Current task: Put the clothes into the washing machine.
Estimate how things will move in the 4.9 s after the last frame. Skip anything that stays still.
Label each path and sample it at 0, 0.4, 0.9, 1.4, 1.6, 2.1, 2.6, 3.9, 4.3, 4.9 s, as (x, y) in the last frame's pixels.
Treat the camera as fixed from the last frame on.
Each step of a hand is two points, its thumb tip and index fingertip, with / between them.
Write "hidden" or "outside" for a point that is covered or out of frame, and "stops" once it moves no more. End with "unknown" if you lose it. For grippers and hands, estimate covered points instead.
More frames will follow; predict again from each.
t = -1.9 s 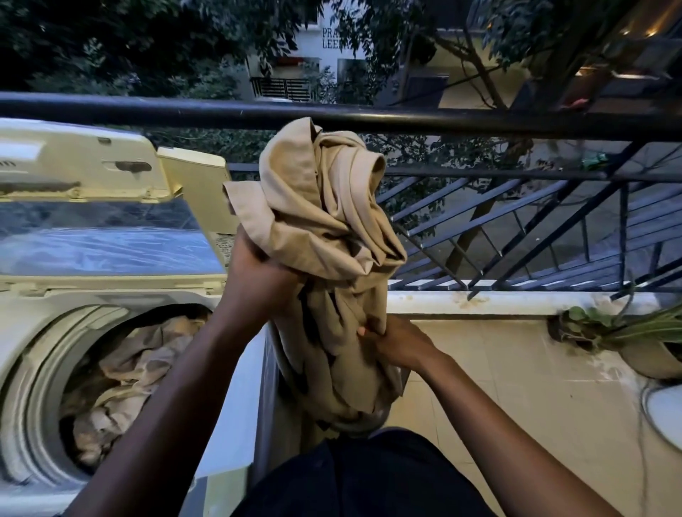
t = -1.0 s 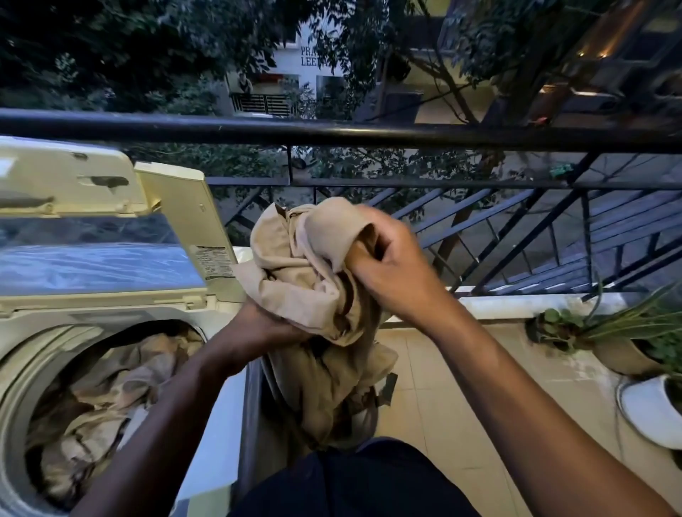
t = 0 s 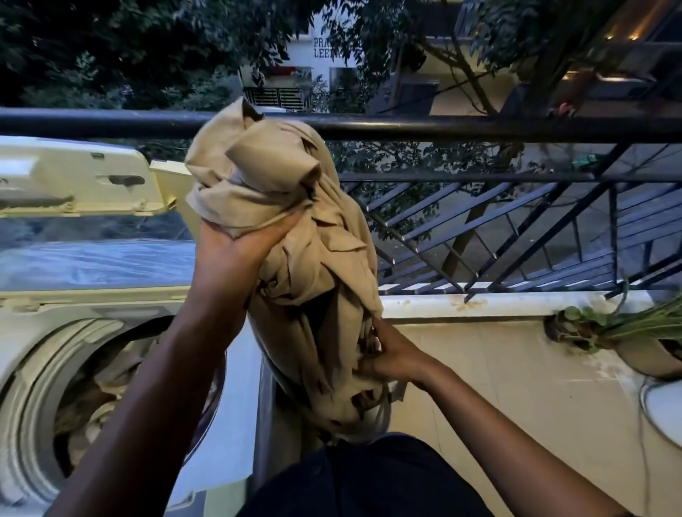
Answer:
large beige cloth: (304, 261) (324, 293) (344, 311) (323, 294) (315, 277) (335, 301) (337, 307) (335, 280) (353, 293) (328, 285)
left hand: (316, 221)/(267, 177) (328, 266)/(292, 214) (343, 312)/(332, 271) (324, 248)/(298, 230) (310, 222)/(281, 203) (341, 269)/(304, 235) (342, 297)/(331, 262) (316, 225)/(279, 220) (344, 264)/(299, 247) (323, 266)/(272, 248)
right hand: (351, 366)/(356, 314) (398, 293)/(391, 307) (376, 235)/(359, 229) (371, 283)/(366, 255) (351, 342)/(362, 296) (417, 276)/(406, 287) (363, 254)/(334, 237) (413, 307)/(417, 320) (406, 244)/(400, 254) (368, 265)/(353, 253)

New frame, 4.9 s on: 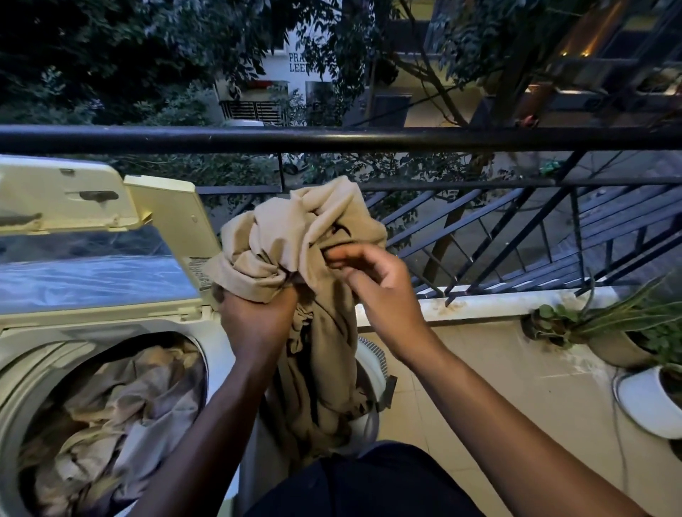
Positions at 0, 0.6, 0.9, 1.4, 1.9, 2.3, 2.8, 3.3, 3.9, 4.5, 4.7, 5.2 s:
large beige cloth: (309, 293) (304, 244) (321, 292) (332, 304) (325, 306) (325, 290) (324, 266) (366, 291) (342, 294) (361, 287) (357, 282) (350, 275)
left hand: (303, 275)/(252, 259) (278, 227)/(217, 204) (307, 267)/(253, 250) (319, 293)/(276, 262) (344, 272)/(299, 235) (317, 252)/(256, 234) (314, 221)/(258, 203) (325, 274)/(271, 251) (328, 255)/(295, 247) (241, 407)/(243, 323) (234, 352)/(231, 338) (315, 290)/(300, 217)
right hand: (347, 272)/(333, 261) (361, 349)/(362, 354) (392, 297)/(388, 315) (388, 244)/(371, 235) (365, 244)/(319, 250) (380, 316)/(366, 302) (370, 352)/(374, 355) (443, 236)/(426, 249) (333, 311)/(355, 258) (404, 258)/(414, 228) (400, 256)/(412, 227) (394, 254)/(403, 216)

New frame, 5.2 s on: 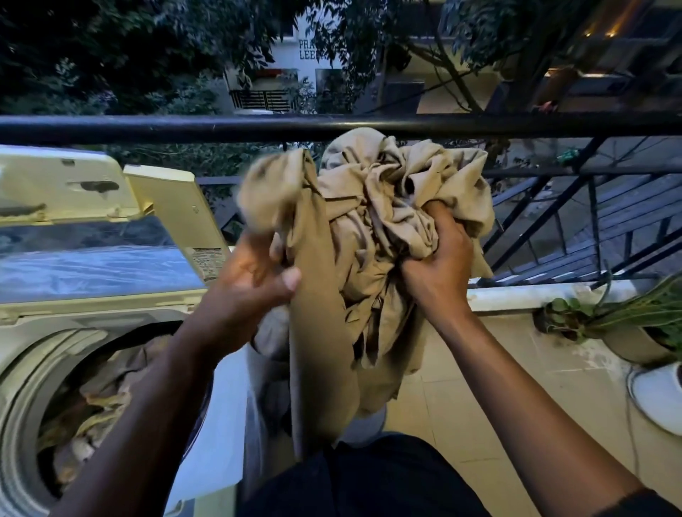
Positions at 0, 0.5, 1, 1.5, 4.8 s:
large beige cloth: (352, 267) (337, 265) (329, 255) (322, 224) outside
left hand: (314, 282)/(301, 207) (360, 236)/(268, 178) (331, 229)/(267, 189) (288, 205)/(220, 159) outside
right hand: (398, 245)/(408, 207) (360, 276)/(339, 240) (409, 275)/(396, 275) (364, 362)/(374, 356) outside/(33, 330)

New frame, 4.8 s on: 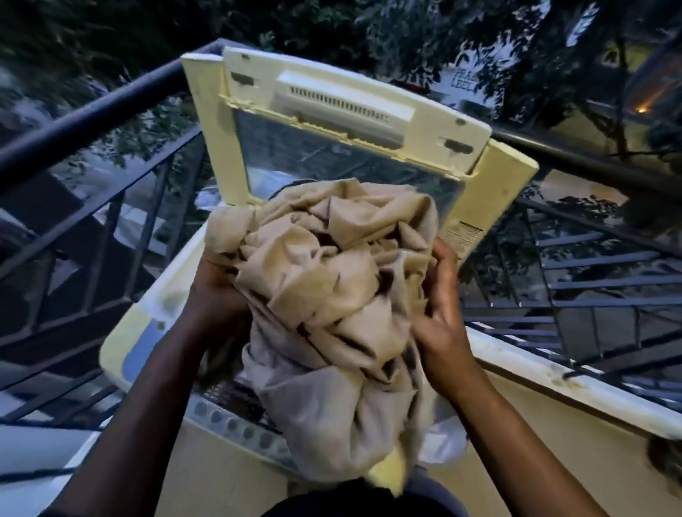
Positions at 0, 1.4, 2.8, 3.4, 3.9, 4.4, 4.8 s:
large beige cloth: (336, 309) (295, 307) (292, 293) (308, 328) (297, 308) (302, 334) (302, 334)
left hand: (286, 285)/(273, 246) (265, 297)/(266, 301) (286, 334)/(281, 313) (294, 367)/(283, 371) (303, 274)/(305, 274) (307, 242)/(319, 251) (313, 252)/(321, 267)
right hand: (376, 291)/(411, 234) (303, 292)/(306, 287) (324, 318)/(313, 279) (337, 386)/(341, 382) (307, 334)/(322, 320) (338, 261)/(332, 258) (340, 265)/(329, 275)

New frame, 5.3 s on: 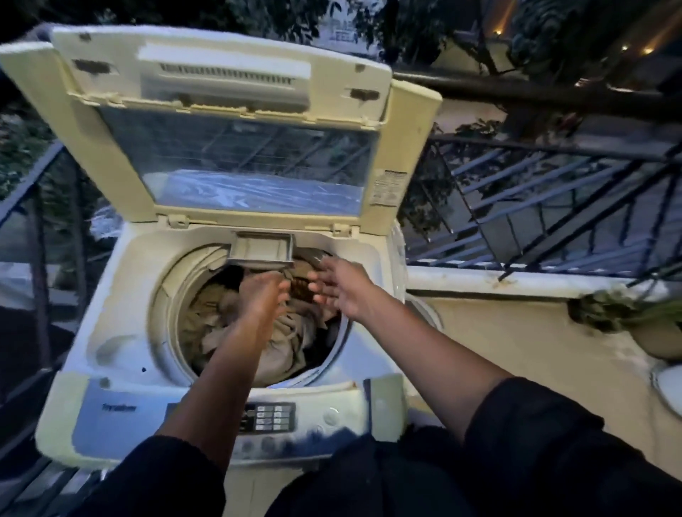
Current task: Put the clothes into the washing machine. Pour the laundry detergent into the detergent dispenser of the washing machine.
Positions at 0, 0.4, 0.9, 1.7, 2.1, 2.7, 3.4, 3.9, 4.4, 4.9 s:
translucent plastic detergent tub: hidden hidden outside outside outside (455, 367) (203, 288) (152, 280) (158, 271) (175, 259)
small green plastic scoop: hidden hidden hidden outside (584, 500) (403, 338) (231, 309) (217, 295) (211, 286) (208, 266)
left hand: (277, 278)/(285, 277) (437, 282)/(443, 280) (612, 477)/(617, 480) outside (597, 485)/(600, 478) (416, 323)/(384, 315) (192, 268)/(192, 232) (176, 256)/(173, 228) (171, 245)/(178, 229) (176, 236)/(193, 230)
right hand: (321, 262)/(314, 267) (483, 299)/(469, 299) outside outside outside (472, 382)/(493, 396) (238, 310)/(212, 281) (229, 294)/(227, 287) (198, 291)/(215, 296) (220, 283)/(224, 280)

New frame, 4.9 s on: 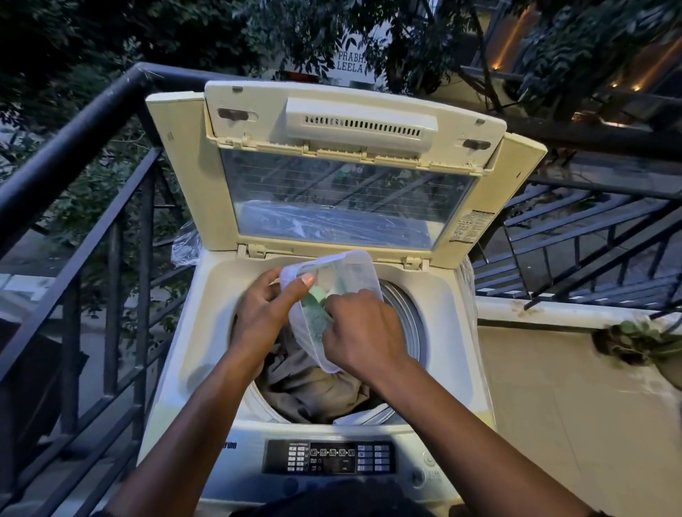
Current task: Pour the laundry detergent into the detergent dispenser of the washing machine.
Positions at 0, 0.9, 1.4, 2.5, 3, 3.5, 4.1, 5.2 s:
translucent plastic detergent tub: (328, 302) (318, 313) (314, 305) (299, 320) (293, 329) (292, 327) (297, 327) (300, 338)
small green plastic scoop: (314, 302) (318, 317) (311, 329) (316, 317) (336, 274) (319, 271) (349, 272) (311, 331)
left hand: (312, 276)/(311, 267) (313, 290)/(304, 276) (313, 287)/(278, 264) (277, 297)/(265, 306) (273, 315)/(261, 328) (274, 312)/(260, 331) (280, 315)/(263, 330) (295, 326)/(264, 311)
right hand: (333, 320)/(334, 317) (342, 321)/(333, 319) (313, 327)/(312, 328) (355, 314)/(352, 312) (369, 281)/(368, 278) (344, 267)/(342, 263) (367, 274)/(363, 269) (336, 340)/(328, 341)

